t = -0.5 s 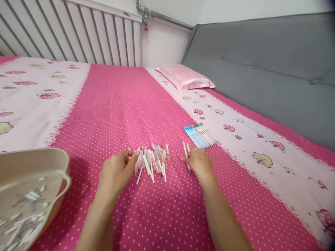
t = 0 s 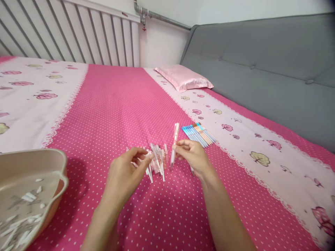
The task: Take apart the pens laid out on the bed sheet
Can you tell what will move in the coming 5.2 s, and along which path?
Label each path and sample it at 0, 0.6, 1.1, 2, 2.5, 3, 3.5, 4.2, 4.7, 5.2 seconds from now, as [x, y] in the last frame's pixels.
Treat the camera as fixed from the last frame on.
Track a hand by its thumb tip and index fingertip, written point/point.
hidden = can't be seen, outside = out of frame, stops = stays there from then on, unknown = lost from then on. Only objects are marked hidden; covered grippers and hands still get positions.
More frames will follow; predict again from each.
pink pen: [174, 145] [167, 147] [168, 148] [167, 146] [168, 145] [168, 145] [168, 145] [167, 145] [153, 145] [162, 149]
left hand: [153, 156]/[146, 156] [156, 159]/[153, 156] [157, 160]/[158, 162] [147, 151]/[151, 166] [148, 151]/[148, 160] [152, 155]/[147, 156] [154, 157]/[149, 153] [151, 154]/[147, 156] [137, 147]/[138, 160] [139, 149]/[134, 168]
right hand: [173, 147]/[173, 148] [164, 145]/[164, 147] [163, 146]/[164, 148] [167, 144]/[164, 143] [167, 144]/[165, 142] [168, 144]/[166, 142] [169, 143]/[166, 142] [170, 143]/[167, 141] [183, 133]/[179, 135] [170, 145]/[169, 143]

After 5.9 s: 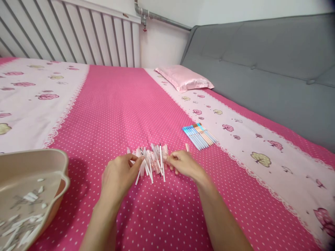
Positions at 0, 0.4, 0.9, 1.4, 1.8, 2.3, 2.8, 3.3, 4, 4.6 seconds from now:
pink pen: [187, 149] [190, 159] [173, 145] [168, 148] [170, 147] [172, 145] [175, 143] [175, 145] [174, 144] [164, 156]
left hand: [145, 157]/[139, 166] [144, 156]/[139, 164] [166, 164]/[158, 156] [161, 158]/[156, 159] [154, 151]/[155, 157] [152, 150]/[155, 159] [155, 152]/[156, 164] [155, 151]/[156, 164] [149, 148]/[151, 164] [149, 151]/[146, 168]
right hand: [164, 157]/[170, 168] [187, 155]/[192, 158] [171, 144]/[173, 145] [166, 146]/[168, 147] [169, 147]/[169, 142] [172, 145]/[173, 140] [174, 144]/[175, 138] [173, 146]/[173, 139] [178, 142]/[179, 136] [170, 154]/[167, 153]

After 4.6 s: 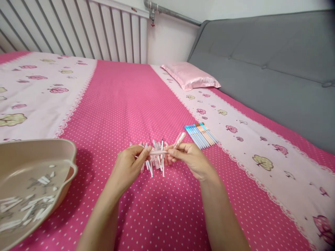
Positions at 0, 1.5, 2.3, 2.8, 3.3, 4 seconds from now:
bunch of blue pens: [198, 137] [193, 135] [164, 132] [144, 154] [176, 179] [175, 181]
left hand: [150, 146]/[146, 162] [147, 150]/[142, 153] [171, 151]/[164, 143] [156, 145]/[156, 145] [191, 172]/[191, 175] [184, 164]/[187, 172]
right hand: [169, 150]/[167, 149] [194, 145]/[201, 137] [167, 146]/[167, 134] [151, 184]/[147, 149] [168, 145]/[165, 138] [175, 130]/[157, 136]

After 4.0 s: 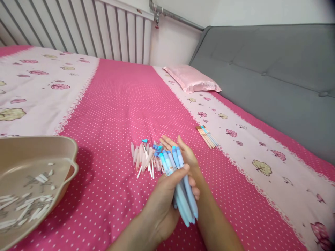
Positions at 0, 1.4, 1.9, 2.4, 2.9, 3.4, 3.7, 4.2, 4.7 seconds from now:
bunch of blue pens: [179, 183] [147, 155] [134, 148] [125, 148] [124, 144] [124, 145] [122, 145] [123, 147] [106, 145]
lavender pen with blue end: hidden [180, 144] [171, 143] [164, 146] [159, 152] [160, 150] [156, 149] [159, 148] [139, 141]
left hand: [188, 167]/[192, 175] [168, 155]/[161, 149] [157, 145]/[151, 142] [145, 139]/[139, 143] [146, 141]/[141, 138] [146, 140]/[139, 143] [144, 140]/[138, 139] [143, 140]/[136, 141] [130, 137]/[123, 137]
right hand: [179, 132]/[160, 137] [183, 139]/[184, 139] [175, 142]/[176, 140] [168, 154]/[171, 147] [165, 149]/[159, 162] [163, 155]/[167, 150] [164, 150]/[163, 163] [163, 152]/[164, 151] [172, 154]/[172, 150]

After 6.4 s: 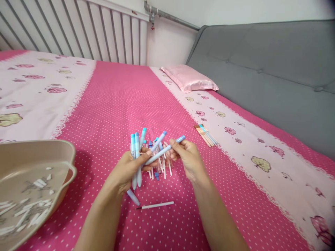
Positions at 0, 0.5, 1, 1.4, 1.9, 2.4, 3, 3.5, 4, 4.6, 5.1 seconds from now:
bunch of blue pens: [140, 155] [130, 149] [126, 147] [121, 148] [119, 146] [119, 145] [107, 146] [93, 141] [132, 146] [126, 152] [122, 149]
light blue pen: [165, 150] [154, 149] [150, 152] [150, 150] [147, 150] [147, 149] [146, 146] [146, 148] hidden hidden hidden
lavender pen with blue end: hidden hidden hidden hidden hidden hidden hidden hidden hidden [171, 140] [146, 152]
left hand: [153, 153]/[151, 152] [144, 141]/[142, 144] [145, 141]/[145, 138] [145, 141]/[138, 148] [141, 141]/[137, 140] [141, 140]/[138, 140] [130, 137]/[121, 142] [124, 138]/[117, 135] [149, 155]/[150, 145] [148, 150]/[148, 143] [143, 143]/[140, 141]
right hand: [171, 139]/[172, 145] [159, 151]/[162, 152] [154, 155]/[150, 165] [154, 155]/[152, 152] [154, 154]/[150, 160] [152, 155]/[152, 153] [161, 152]/[159, 147] [169, 153]/[164, 148] [157, 155]/[153, 144] [175, 138]/[176, 140] [150, 156]/[146, 162]

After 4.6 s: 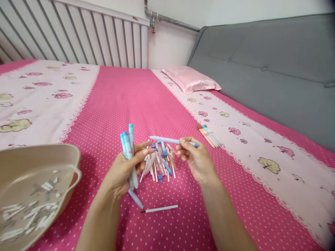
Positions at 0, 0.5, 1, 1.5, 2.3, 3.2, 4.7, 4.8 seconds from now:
bunch of blue pens: [129, 155] [125, 152] [121, 152] [122, 150] [117, 151] [117, 145] [148, 160] [143, 159]
lavender pen with blue end: [174, 142] [149, 155] [146, 153] [150, 150] [147, 150] [149, 150] hidden hidden
left hand: [151, 152]/[151, 145] [146, 145]/[143, 144] [143, 143]/[133, 150] [146, 147]/[140, 143] [137, 140]/[130, 152] [138, 145]/[132, 145] [160, 167]/[162, 170] [159, 163]/[160, 164]
right hand: [178, 140]/[179, 142] [153, 159]/[149, 165] [153, 157]/[150, 158] [155, 156]/[151, 160] [162, 151]/[155, 146] [162, 158]/[161, 151] [161, 150]/[161, 152] [167, 145]/[168, 148]

